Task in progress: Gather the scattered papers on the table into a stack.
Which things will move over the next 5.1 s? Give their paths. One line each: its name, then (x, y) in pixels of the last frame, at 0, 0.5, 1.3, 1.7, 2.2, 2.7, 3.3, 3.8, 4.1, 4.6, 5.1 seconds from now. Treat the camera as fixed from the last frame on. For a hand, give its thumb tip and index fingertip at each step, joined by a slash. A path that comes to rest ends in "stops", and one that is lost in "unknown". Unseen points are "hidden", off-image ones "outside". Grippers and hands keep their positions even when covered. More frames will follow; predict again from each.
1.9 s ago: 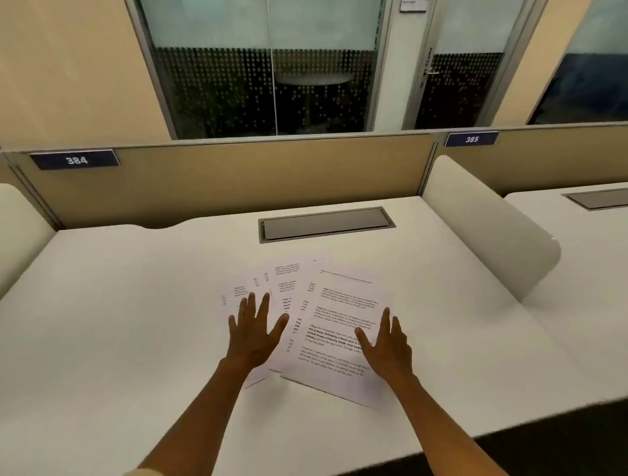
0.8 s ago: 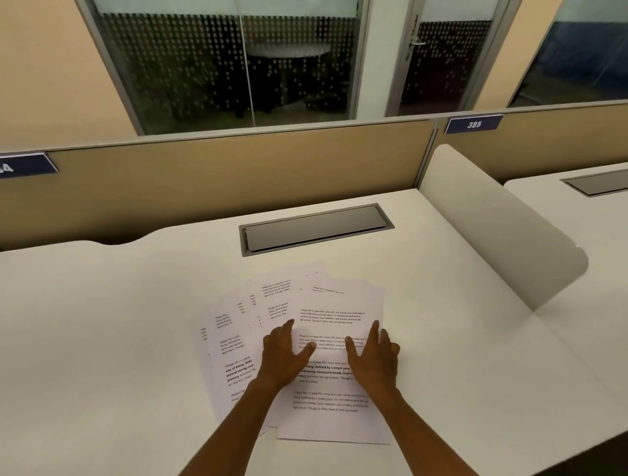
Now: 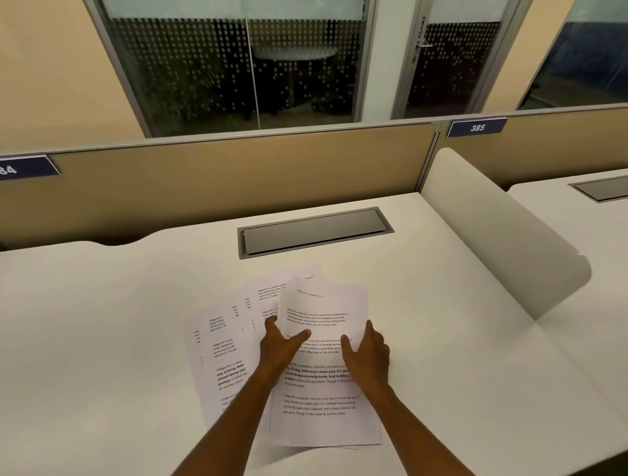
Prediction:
stack of printed white papers: (310, 358) (306, 357) (310, 355) (301, 353) (291, 364) (286, 364) (277, 368) (263, 369) (258, 375) (241, 381) (246, 378)
left hand: (309, 332)/(279, 316) (320, 340)/(289, 316) (293, 340)/(267, 322) (266, 343)/(241, 332) (275, 340)/(249, 328) (263, 343)/(238, 330) (232, 348)/(204, 348) (232, 348)/(205, 346) (221, 354)/(196, 355) (205, 347)/(182, 356) (216, 347)/(191, 354)
right hand: (343, 336)/(370, 322) (338, 329)/(368, 319) (348, 326)/(352, 329) (334, 318)/(343, 314) (321, 329)/(331, 320) (316, 337)/(325, 326) (307, 330)/(322, 324) (291, 343)/(303, 337) (289, 345)/(295, 346) (275, 352)/(280, 358) (281, 343)/(289, 350)

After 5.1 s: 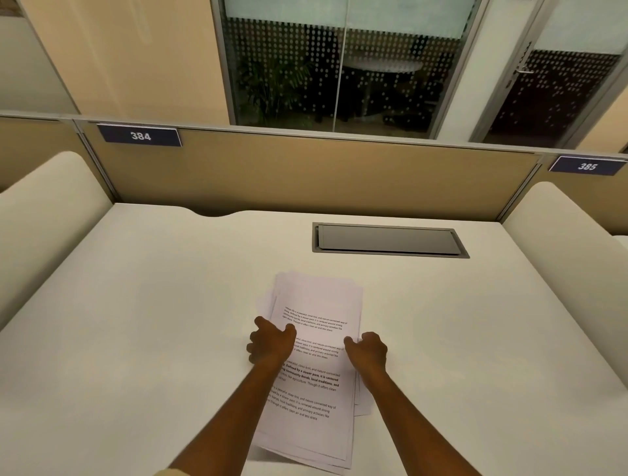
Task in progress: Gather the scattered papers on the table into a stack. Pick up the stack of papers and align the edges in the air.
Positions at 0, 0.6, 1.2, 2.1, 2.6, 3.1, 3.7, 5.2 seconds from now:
stack of printed white papers: (312, 363) (305, 359) (304, 353) (339, 292) (350, 257) (342, 269) (347, 285) (343, 290)
left hand: (291, 327)/(266, 328) (279, 324)/(251, 331) (277, 332)/(264, 322) (309, 285)/(305, 278) (312, 265)/(307, 256) (313, 268)/(303, 257) (323, 275)/(311, 262) (318, 283)/(306, 273)
right hand: (349, 339)/(356, 348) (347, 339)/(357, 348) (342, 344)/(352, 348) (372, 289)/(380, 279) (380, 265)/(391, 253) (376, 273)/(386, 264) (371, 281)/(389, 266) (370, 297)/(386, 284)

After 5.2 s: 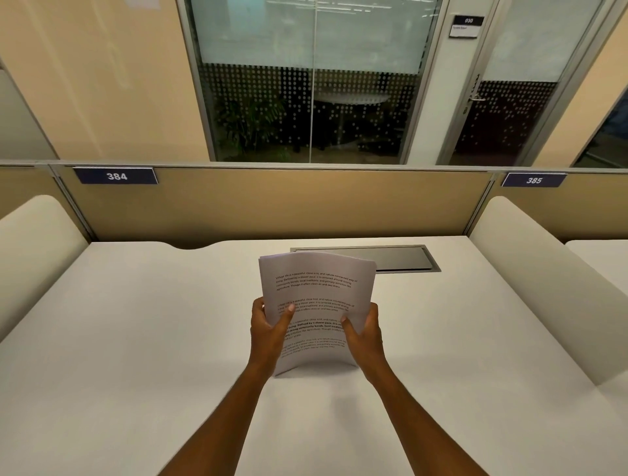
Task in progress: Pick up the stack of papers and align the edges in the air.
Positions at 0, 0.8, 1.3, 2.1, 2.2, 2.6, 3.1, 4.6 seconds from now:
stack of printed white papers: (316, 310) (321, 311) (329, 304) (325, 282) (328, 283) (337, 292) (343, 293) (330, 320)
left hand: (291, 305)/(279, 297) (289, 316)/(288, 305) (296, 298)/(296, 290) (305, 259)/(308, 262) (310, 260)/(313, 264) (307, 270)/(296, 271) (292, 286)/(290, 281) (281, 325)/(279, 311)
right hand: (342, 315)/(357, 301) (344, 327)/(355, 310) (348, 317)/(364, 301) (369, 272)/(378, 246) (365, 269)/(367, 257) (377, 272)/(376, 268) (389, 279)/(390, 272) (373, 325)/(378, 316)

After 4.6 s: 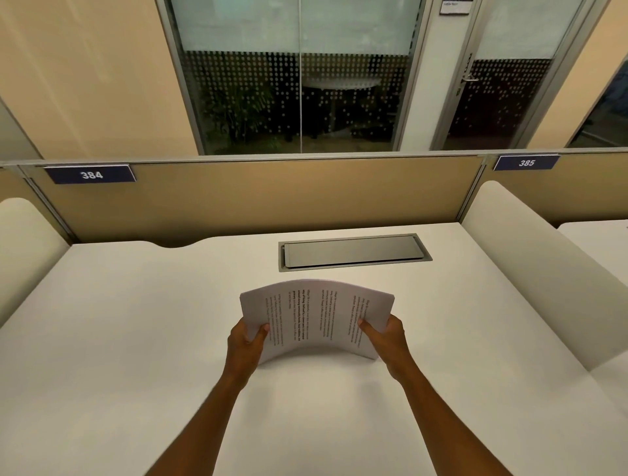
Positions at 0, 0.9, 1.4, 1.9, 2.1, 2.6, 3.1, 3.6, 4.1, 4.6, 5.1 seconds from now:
stack of printed white papers: (316, 317) (327, 281) (323, 271) (326, 267) (332, 267) (329, 274) (322, 283) (316, 297) (314, 297) (321, 266) (318, 258)
left hand: (266, 325)/(263, 310) (277, 278)/(278, 269) (278, 259)/(287, 251) (289, 243)/(292, 241) (291, 246)/(275, 247) (292, 278)/(296, 271) (283, 286)/(286, 278) (280, 307)/(277, 295) (281, 310)/(280, 297) (280, 265)/(282, 262) (284, 245)/(281, 248)
right hand: (360, 320)/(365, 310) (375, 284)/(383, 274) (366, 266)/(375, 238) (350, 240)/(351, 242) (357, 241)/(358, 243) (369, 259)/(365, 257) (358, 279)/(356, 274) (347, 306)/(351, 296) (348, 309)/(351, 300) (360, 276)/(368, 268) (374, 251)/(386, 231)

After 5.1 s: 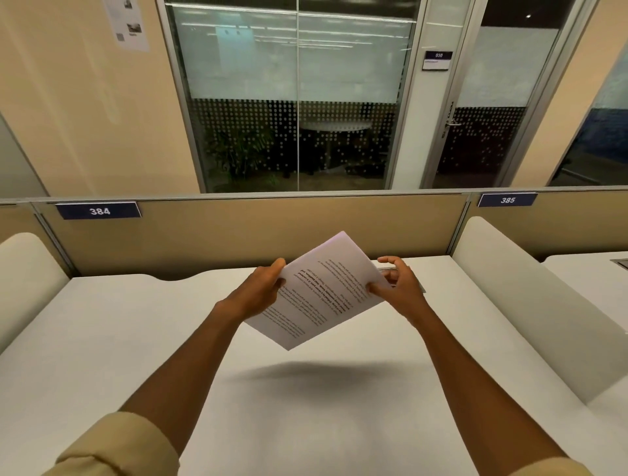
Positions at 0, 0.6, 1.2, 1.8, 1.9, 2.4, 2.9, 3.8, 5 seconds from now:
stack of printed white papers: (314, 291) (321, 304) (323, 321) (319, 341) (318, 346) (316, 346) (317, 345) (326, 297) (333, 319)
left hand: (282, 278)/(278, 281) (286, 293)/(283, 295) (270, 326)/(269, 316) (260, 339)/(264, 328) (259, 345)/(262, 333) (259, 352)/(261, 337) (264, 344)/(264, 333) (292, 258)/(291, 262) (293, 340)/(294, 333)
right hand: (366, 284)/(378, 265) (362, 281)/(362, 281) (371, 301)/(370, 297) (368, 336)/(367, 329) (366, 343)/(365, 334) (365, 348)/(365, 336) (366, 346)/(366, 336) (370, 304)/(368, 298) (371, 329)/(367, 328)

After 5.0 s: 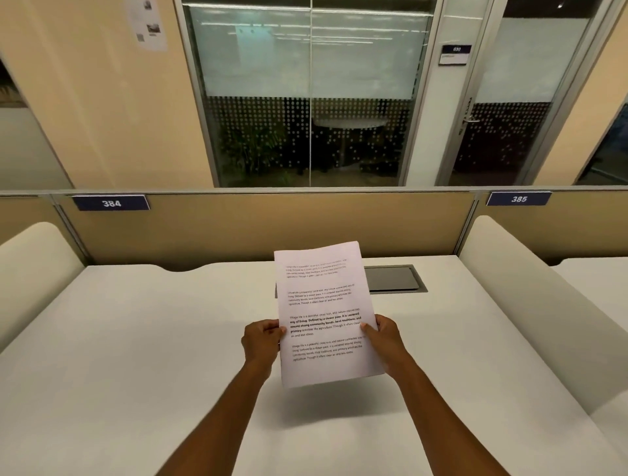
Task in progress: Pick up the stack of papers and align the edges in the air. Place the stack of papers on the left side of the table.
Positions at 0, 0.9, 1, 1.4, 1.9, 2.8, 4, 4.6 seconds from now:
stack of printed white papers: (325, 313) (274, 334) (257, 333) (180, 321) (116, 305) (95, 297) (90, 297) (82, 295)
left hand: (284, 331)/(285, 325) (229, 348)/(227, 341) (212, 348)/(209, 340) (135, 337)/(134, 330) (72, 315)/(73, 310) (54, 303)/(57, 300) (40, 310)/(49, 309) (70, 293)/(59, 293)
right hand: (363, 324)/(359, 323) (314, 344)/(309, 336) (296, 341)/(294, 334) (219, 334)/(219, 326) (149, 320)/(150, 314) (119, 304)/(120, 303) (110, 306)/(121, 301) (113, 288)/(132, 278)

